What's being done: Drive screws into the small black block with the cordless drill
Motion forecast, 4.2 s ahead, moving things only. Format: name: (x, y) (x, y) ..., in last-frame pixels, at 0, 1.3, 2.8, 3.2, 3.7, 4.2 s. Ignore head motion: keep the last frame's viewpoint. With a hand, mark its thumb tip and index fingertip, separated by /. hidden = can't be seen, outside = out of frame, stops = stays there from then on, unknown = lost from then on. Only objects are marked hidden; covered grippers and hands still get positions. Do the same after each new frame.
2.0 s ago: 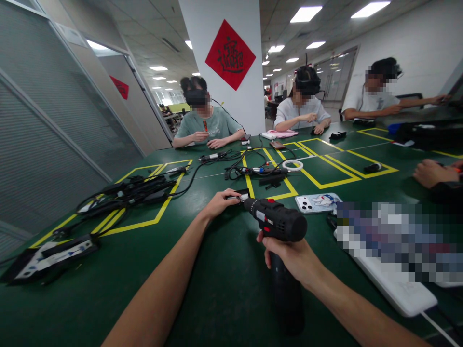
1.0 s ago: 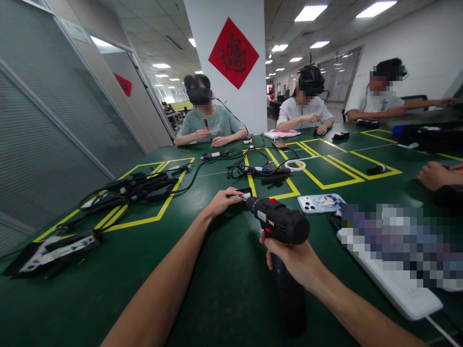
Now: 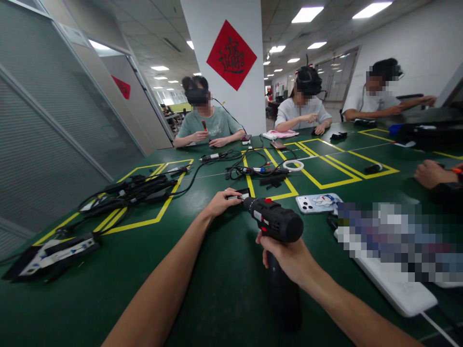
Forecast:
black cordless drill: (279, 232) (279, 233) (281, 231) (280, 231) (283, 233) (252, 278)
right hand: (261, 240)/(258, 242) (261, 239)/(258, 239) (264, 238)/(259, 241) (262, 239)/(257, 239) (266, 236)/(261, 237) (267, 290)/(262, 231)

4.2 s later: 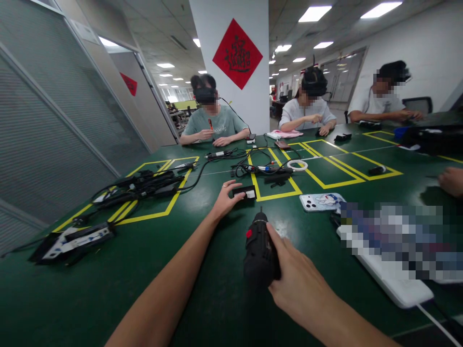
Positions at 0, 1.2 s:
left hand: (245, 195)/(244, 185) (268, 216)/(273, 197)
right hand: (274, 276)/(269, 223) (269, 184)/(262, 191)

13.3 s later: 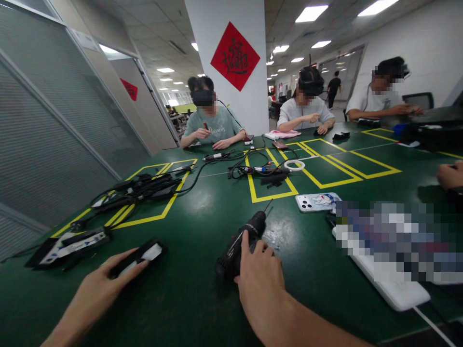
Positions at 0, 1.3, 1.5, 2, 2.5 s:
black cordless drill: (245, 262) (302, 237) (299, 237) (297, 234) (296, 232)
small black block with white label: (137, 261) (254, 193) stops
left hand: (141, 259)/(142, 247) (254, 199)/(256, 194) stops
right hand: (244, 273)/(245, 232) (283, 238)/(278, 238) (282, 238)/(276, 239) stops

